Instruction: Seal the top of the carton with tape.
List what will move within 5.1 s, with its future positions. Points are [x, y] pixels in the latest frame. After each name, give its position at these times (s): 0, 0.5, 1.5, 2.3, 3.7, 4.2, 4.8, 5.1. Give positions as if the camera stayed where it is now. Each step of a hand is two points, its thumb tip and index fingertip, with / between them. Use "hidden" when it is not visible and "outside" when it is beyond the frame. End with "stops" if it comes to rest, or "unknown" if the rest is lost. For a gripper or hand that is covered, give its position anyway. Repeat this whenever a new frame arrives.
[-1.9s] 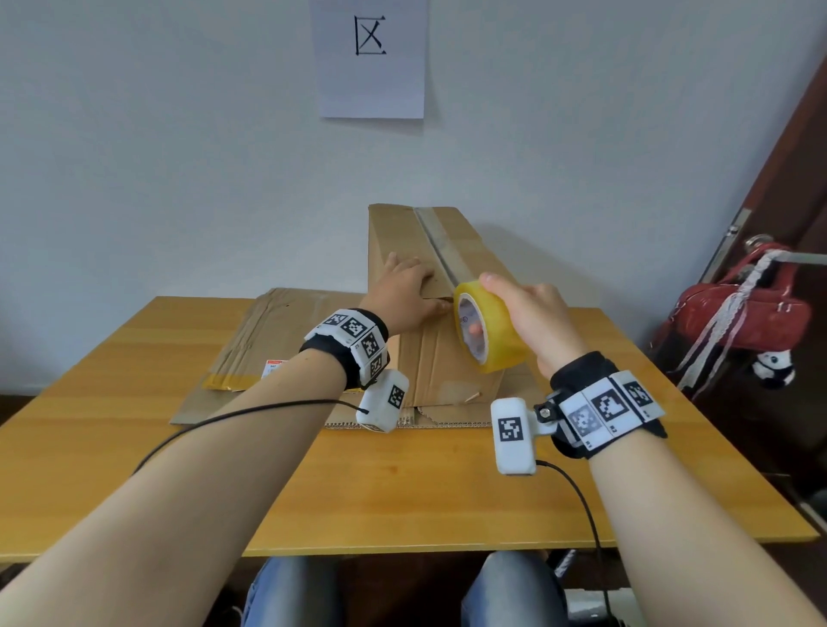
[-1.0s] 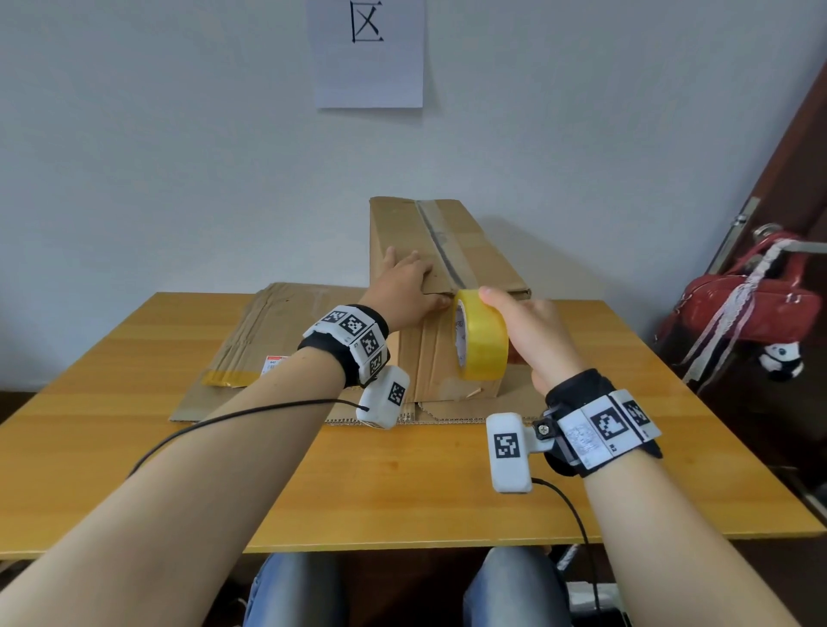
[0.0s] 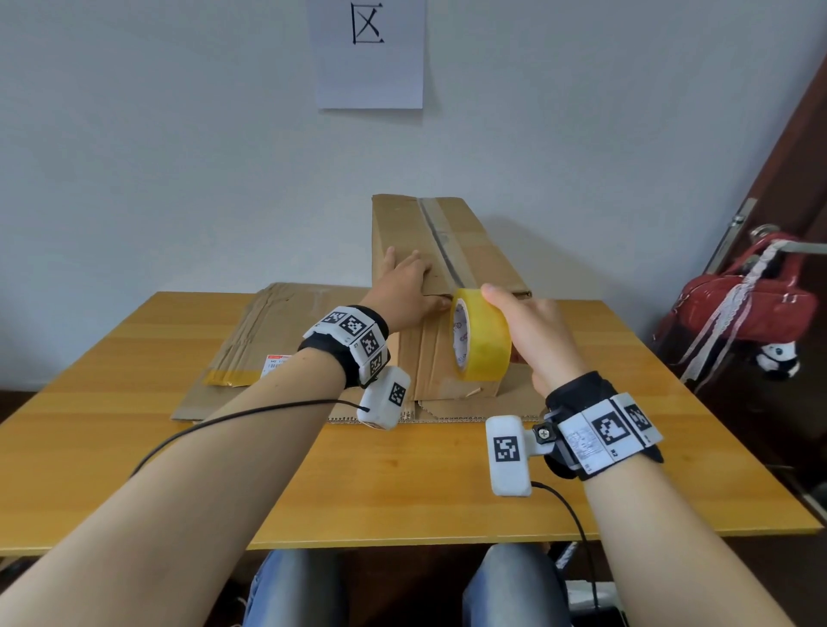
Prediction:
yellow tape roll: [481, 335] [474, 343] [465, 359] stops
left hand: [448, 298]/[427, 271] [446, 296]/[450, 269] [440, 302]/[444, 256] [437, 276]/[438, 284] [417, 274]/[415, 235] [421, 275]/[425, 244] [412, 282]/[406, 257] [415, 279]/[411, 254]
right hand: [484, 283]/[522, 317] [473, 297]/[478, 320] [476, 269]/[500, 261] [466, 274]/[473, 270] [436, 277]/[430, 245] [441, 294]/[431, 248] [432, 277]/[433, 244] [428, 261]/[436, 246]

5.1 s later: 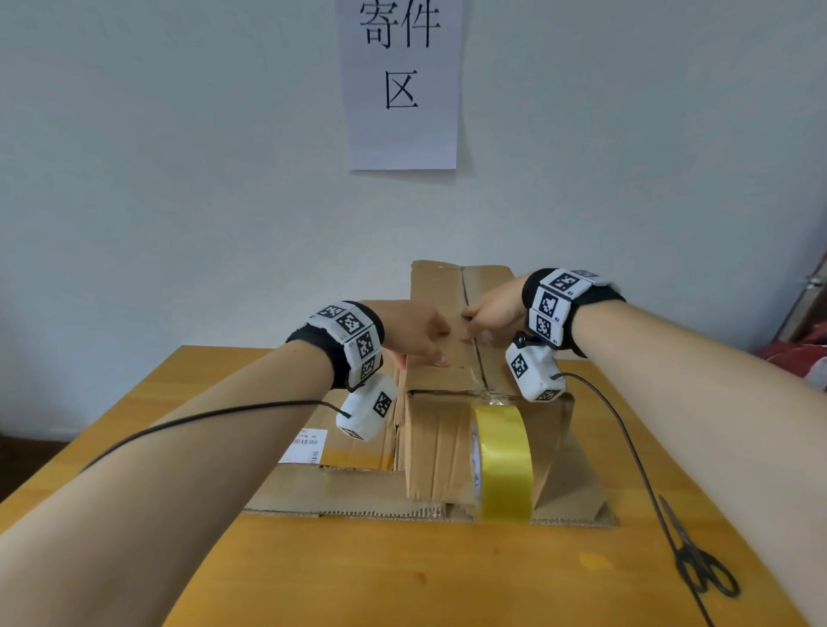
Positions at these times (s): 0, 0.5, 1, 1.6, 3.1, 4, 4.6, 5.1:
yellow tape roll: [500, 463] [500, 463] [500, 463] [500, 463] [500, 463] [498, 467] [501, 483] [498, 488]
left hand: [449, 361]/[445, 328] [436, 320]/[432, 291] [437, 313]/[440, 292] [440, 318]/[442, 297] [490, 404]/[489, 370] [500, 401]/[496, 360] [504, 407]/[495, 376] [499, 422]/[492, 382]
right hand: [464, 337]/[471, 317] [446, 307]/[464, 303] [458, 284]/[479, 277] [466, 310]/[494, 316] [481, 402]/[477, 365] [504, 421]/[515, 461] [491, 423]/[521, 472] [479, 433]/[491, 466]

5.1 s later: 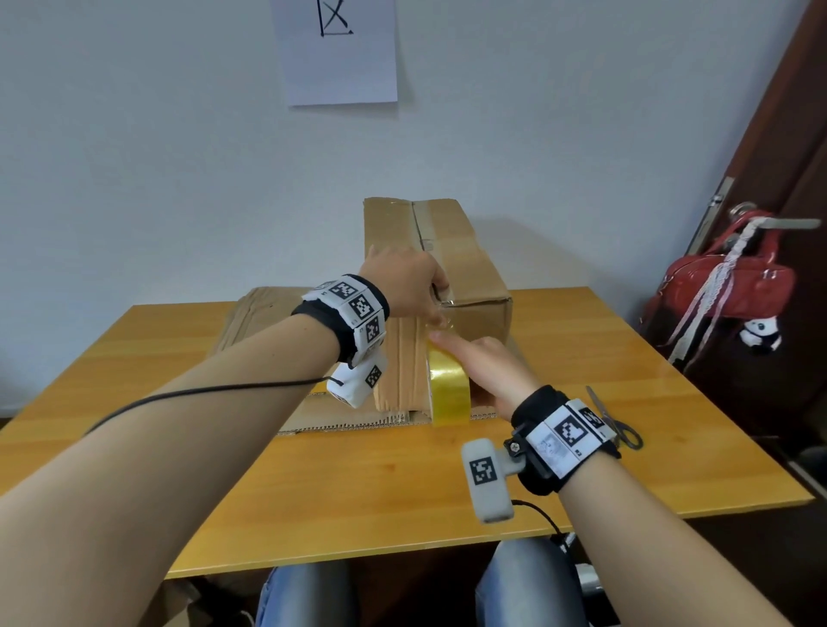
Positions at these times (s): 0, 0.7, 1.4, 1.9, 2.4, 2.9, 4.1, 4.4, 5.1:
black-handled scissors: [612, 420] hidden hidden [582, 402] [574, 329] [519, 266] [421, 332] [424, 319] [449, 297]
left hand: [446, 325]/[439, 295] [445, 314]/[437, 295] [478, 327]/[467, 282] [464, 303]/[477, 295] [455, 285]/[464, 284] [408, 287]/[431, 275] [424, 306]/[383, 315] [395, 315]/[403, 316] [415, 290]/[395, 315]
right hand: [426, 328]/[441, 361] [442, 319]/[470, 356] [531, 384]/[545, 399] [587, 431]/[579, 413] [576, 348]/[583, 326] [530, 256]/[533, 244] [439, 329]/[438, 324] [441, 328]/[439, 323] [442, 313]/[462, 324]

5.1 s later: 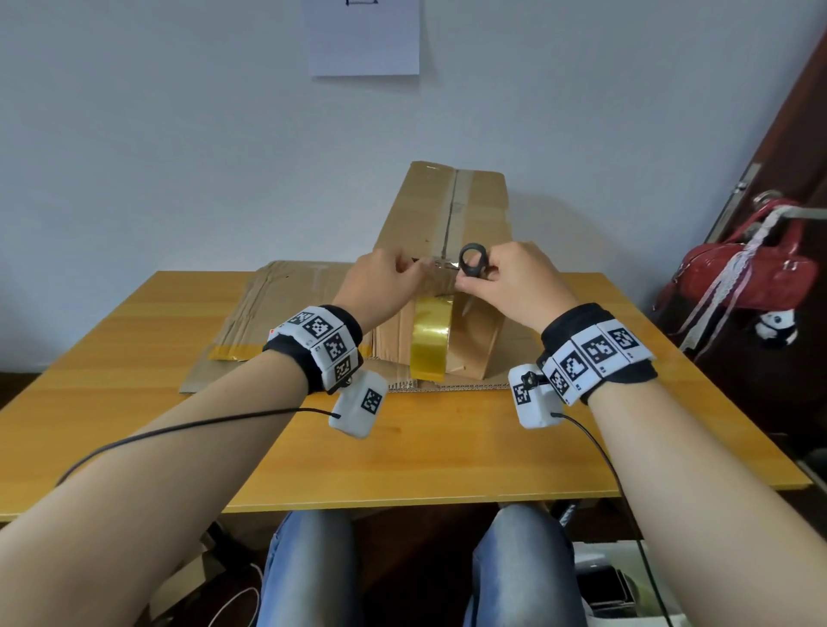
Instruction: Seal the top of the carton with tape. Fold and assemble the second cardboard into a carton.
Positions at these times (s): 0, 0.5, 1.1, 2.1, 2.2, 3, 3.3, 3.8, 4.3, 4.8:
brown cardboard carton: [445, 265] [447, 258] [447, 258] [447, 258] [447, 258] [447, 258] [447, 258] [447, 258] [447, 258] [491, 263]
yellow tape roll: [432, 337] [429, 341] [430, 339] [424, 347] [416, 353] [456, 373] [480, 379] [525, 380] [599, 369] [574, 395]
black-handled scissors: [461, 264] [460, 269] [448, 269] [455, 263] [461, 267] [526, 363] [535, 399] [529, 410] stops
left hand: [428, 257]/[408, 280] [428, 301]/[428, 325] [436, 288]/[430, 315] [430, 300]/[425, 318] [423, 305]/[417, 323] [464, 333]/[453, 351] [483, 347]/[473, 363] [520, 350]/[515, 373] [561, 315]/[570, 323] [492, 223]/[504, 227]
right hand: [454, 280]/[472, 291] [445, 285]/[471, 291] [436, 282]/[471, 294] [449, 268]/[480, 289] [457, 271]/[490, 289] [510, 337]/[536, 360] [530, 385]/[545, 396] [519, 336]/[526, 369] [577, 364]/[590, 368] [558, 280]/[579, 235]

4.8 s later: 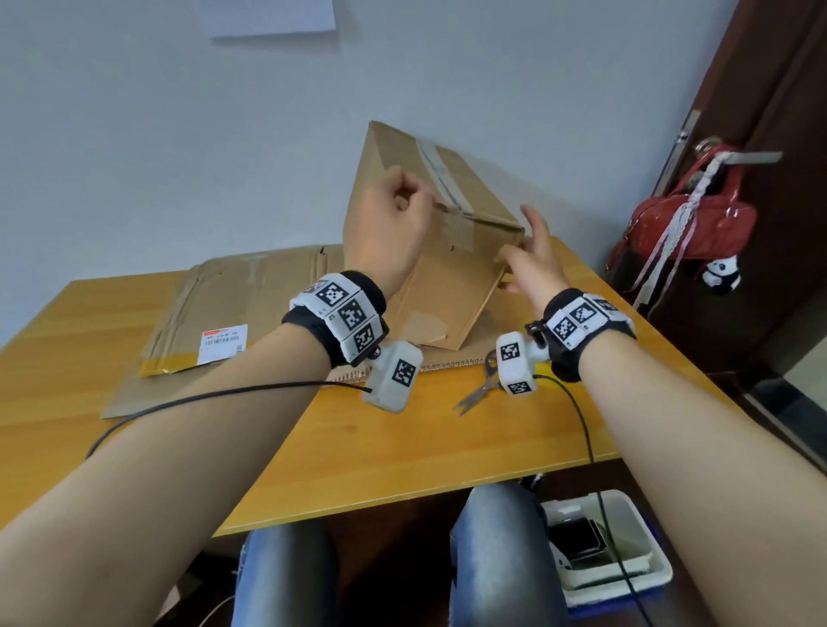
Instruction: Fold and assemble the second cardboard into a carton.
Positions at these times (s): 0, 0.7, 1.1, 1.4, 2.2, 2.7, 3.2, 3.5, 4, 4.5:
brown cardboard carton: [433, 239] [388, 245] [396, 246] [397, 248] [387, 243] [388, 231] [388, 219] [387, 216] [266, 100] [289, 202]
left hand: [419, 197]/[431, 201] [383, 221]/[386, 224] [399, 245]/[392, 232] [394, 257]/[389, 232] [391, 263]/[379, 265] [373, 256]/[320, 242] [351, 249]/[293, 252] [349, 265]/[301, 255] [234, 186]/[179, 169] [210, 213]/[182, 172]
right hand: [502, 252]/[520, 201] [400, 221]/[395, 224] [401, 245]/[409, 229] [404, 260]/[411, 227] [388, 269]/[386, 252] [384, 256]/[458, 214] [395, 261]/[455, 263] [403, 260]/[461, 219] [357, 195]/[352, 105] [312, 232]/[346, 150]

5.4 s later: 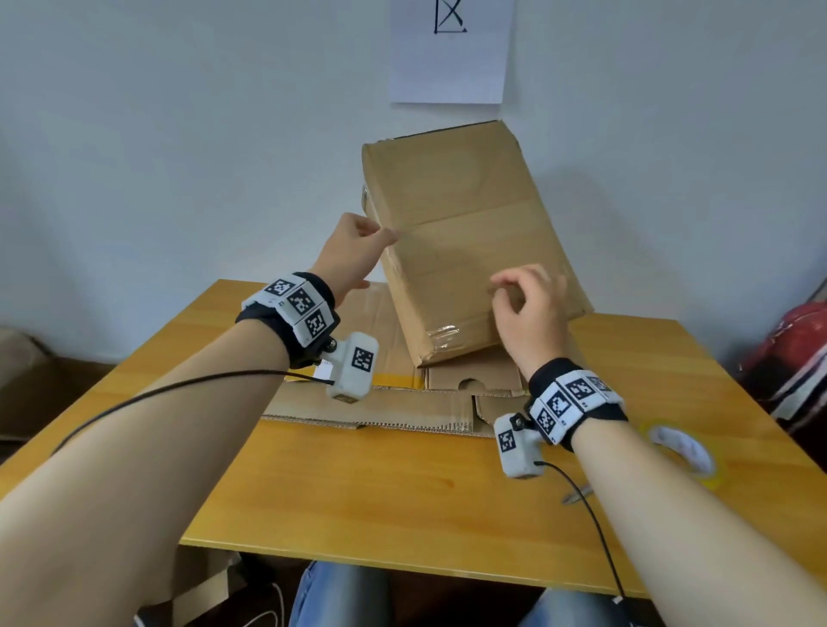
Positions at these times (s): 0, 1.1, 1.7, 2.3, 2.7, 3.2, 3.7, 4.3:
brown cardboard carton: [468, 243] [478, 214] [451, 309] [439, 309] [440, 280] [392, 297] [373, 300] [401, 288]
left hand: [394, 227]/[377, 231] [359, 211]/[349, 219] [394, 241]/[401, 239] [357, 250]/[355, 251] [327, 221]/[322, 221] [379, 174]/[390, 180] [340, 254]/[378, 262] [189, 214]/[232, 176]
right hand: [503, 292]/[494, 283] [536, 206]/[535, 224] [402, 319]/[407, 324] [468, 317]/[441, 278] [480, 243]/[489, 206] [418, 250]/[411, 238] [456, 249]/[402, 220] [464, 250]/[517, 197]

